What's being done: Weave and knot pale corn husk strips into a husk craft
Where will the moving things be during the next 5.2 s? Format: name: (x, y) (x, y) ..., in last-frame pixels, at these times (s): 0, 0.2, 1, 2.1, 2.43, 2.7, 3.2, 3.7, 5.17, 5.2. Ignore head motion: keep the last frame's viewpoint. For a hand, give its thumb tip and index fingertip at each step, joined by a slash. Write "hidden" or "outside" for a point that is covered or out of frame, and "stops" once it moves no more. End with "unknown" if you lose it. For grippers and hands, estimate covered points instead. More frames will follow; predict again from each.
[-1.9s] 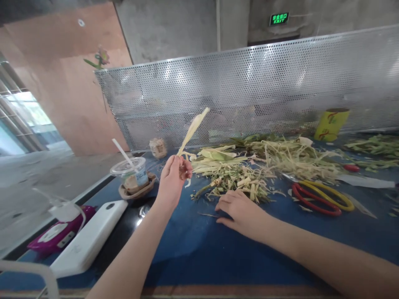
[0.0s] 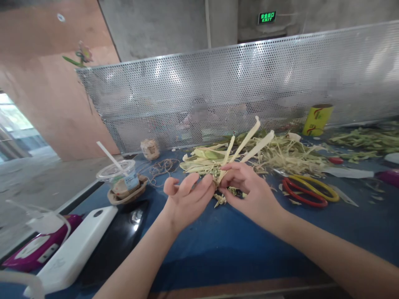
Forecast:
pale corn husk strips: (242, 152) (237, 154) (252, 211) (249, 210) (276, 210) (262, 223) (267, 227) (269, 228) (259, 229) (259, 229)
short piece of twine: hidden hidden hidden (190, 225) (195, 224) (194, 220) (194, 217) (197, 218) (211, 199) (211, 199)
left hand: (204, 186)/(215, 192) (203, 187)/(215, 191) (201, 183)/(207, 183) (193, 179)/(197, 184) (203, 187)/(207, 192) (201, 190)/(205, 194) (195, 190)/(204, 176) (187, 211)/(191, 214) (218, 188)/(203, 172) (219, 189)/(203, 172)
right hand: (225, 189)/(222, 171) (224, 190)/(215, 179) (208, 185)/(210, 176) (202, 181)/(210, 193) (208, 188)/(223, 196) (209, 190)/(221, 200) (217, 191)/(227, 199) (219, 189)/(224, 198) (222, 186)/(221, 196) (222, 188)/(220, 198)

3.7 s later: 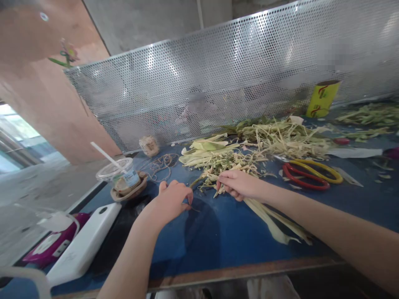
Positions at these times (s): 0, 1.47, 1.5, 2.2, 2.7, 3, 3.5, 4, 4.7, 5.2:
pale corn husk strips: (265, 214) (254, 216) (254, 216) (281, 193) (278, 192) (271, 185) (268, 184) (269, 184) (230, 177) (226, 177)
short piece of twine: (194, 209) (204, 190) (204, 190) (200, 200) (199, 197) (208, 186) (207, 179) (209, 181) (214, 177) (213, 182)
left hand: (185, 203)/(189, 205) (212, 179)/(197, 164) (212, 180)/(198, 164) (206, 178)/(199, 169) (205, 175)/(197, 169) (205, 176)/(196, 166) (202, 172)/(197, 168) (204, 176)/(201, 180) (211, 182)/(201, 173) (219, 187)/(203, 172)
right hand: (215, 179)/(220, 188) (215, 176)/(215, 186) (214, 178)/(214, 188) (214, 195)/(203, 193) (216, 189)/(202, 188) (219, 187)/(208, 184) (215, 181)/(213, 166) (217, 184)/(214, 186) (219, 177)/(214, 175) (216, 180)/(212, 177)

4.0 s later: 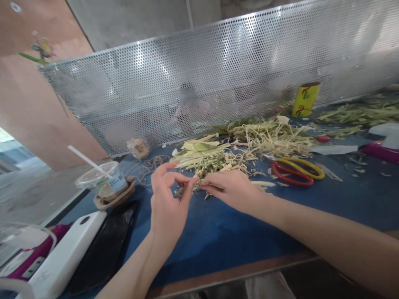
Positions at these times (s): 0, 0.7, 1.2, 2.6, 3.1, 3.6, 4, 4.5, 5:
pale corn husk strips: (257, 184) (219, 179) (215, 179) (235, 210) (232, 214) (234, 217) (232, 219) (237, 221) (238, 221)
left hand: (192, 179)/(189, 184) (200, 185)/(189, 176) (208, 190)/(190, 176) (195, 177)/(198, 191) (192, 177)/(189, 164) (200, 181)/(181, 153) (199, 182)/(171, 150) (199, 185)/(197, 167) (202, 186)/(179, 159)
right hand: (207, 186)/(204, 189) (208, 179)/(203, 178) (205, 183)/(200, 180) (203, 179)/(199, 181) (203, 177)/(202, 177) (204, 175)/(201, 177) (203, 178)/(203, 179) (205, 183)/(204, 181) (206, 185)/(204, 184)

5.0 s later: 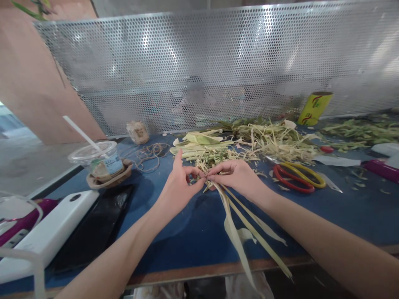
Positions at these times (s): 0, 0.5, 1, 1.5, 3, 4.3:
pale corn husk strips: (238, 218) (243, 219) (243, 221) (241, 230) (242, 230) (247, 231)
left hand: (204, 178)/(183, 148) (205, 180)/(180, 150) (206, 183)/(181, 149) (207, 177)/(183, 143) (202, 180)/(208, 156) (204, 180)/(204, 165)
right hand: (209, 178)/(207, 176) (210, 180)/(211, 180) (213, 182)/(206, 182) (213, 178)/(209, 180) (212, 180)/(211, 177) (222, 181)/(225, 187)

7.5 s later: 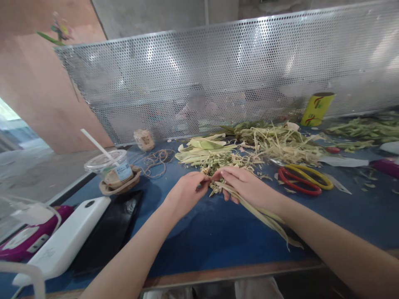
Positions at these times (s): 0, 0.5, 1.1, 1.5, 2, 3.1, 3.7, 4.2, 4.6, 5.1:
pale corn husk strips: (257, 212) (229, 189) (231, 185) (263, 205) (264, 204) (279, 207) (239, 186) (237, 188) (237, 185) (234, 183)
short piece of twine: (211, 181) (211, 187) (212, 189) (214, 180) (219, 181) (236, 228) (222, 193) (221, 193) (223, 192) (221, 186)
left hand: (206, 183)/(210, 186) (207, 185)/(213, 188) (207, 186)/(212, 190) (209, 182)/(211, 184) (212, 183)/(216, 180) (221, 220)/(239, 218) (218, 192)/(218, 192) (218, 189)/(216, 181) (219, 194)/(220, 160) (213, 187)/(216, 162)
right hand: (222, 175)/(215, 181) (223, 189)/(213, 189) (218, 189)/(220, 195) (219, 180)/(219, 182) (219, 184)/(228, 182) (241, 222)/(235, 214) (225, 194)/(228, 192) (224, 193)/(226, 195) (227, 192)/(225, 195) (222, 187)/(220, 187)

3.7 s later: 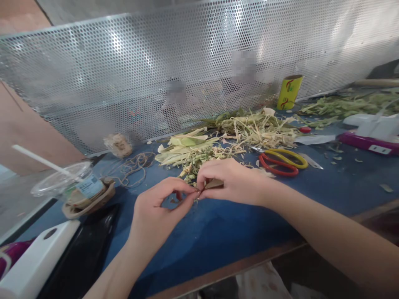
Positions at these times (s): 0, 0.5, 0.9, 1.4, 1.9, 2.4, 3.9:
pale corn husk strips: (215, 185) (214, 187) (213, 185) (210, 182) (234, 193) (247, 206) (237, 218)
short piece of twine: (198, 196) (197, 196) (199, 195) (196, 189) (198, 186) (200, 184) (200, 189)
left hand: (194, 195)/(193, 196) (194, 192)/(192, 183) (195, 197)/(190, 160) (189, 191)/(186, 163) (203, 208)/(215, 209) (193, 198)/(198, 188) (193, 190)/(175, 149)
right hand: (202, 196)/(205, 194) (201, 196)/(203, 197) (204, 194)/(201, 197) (198, 189)/(197, 189) (202, 186)/(204, 186) stops

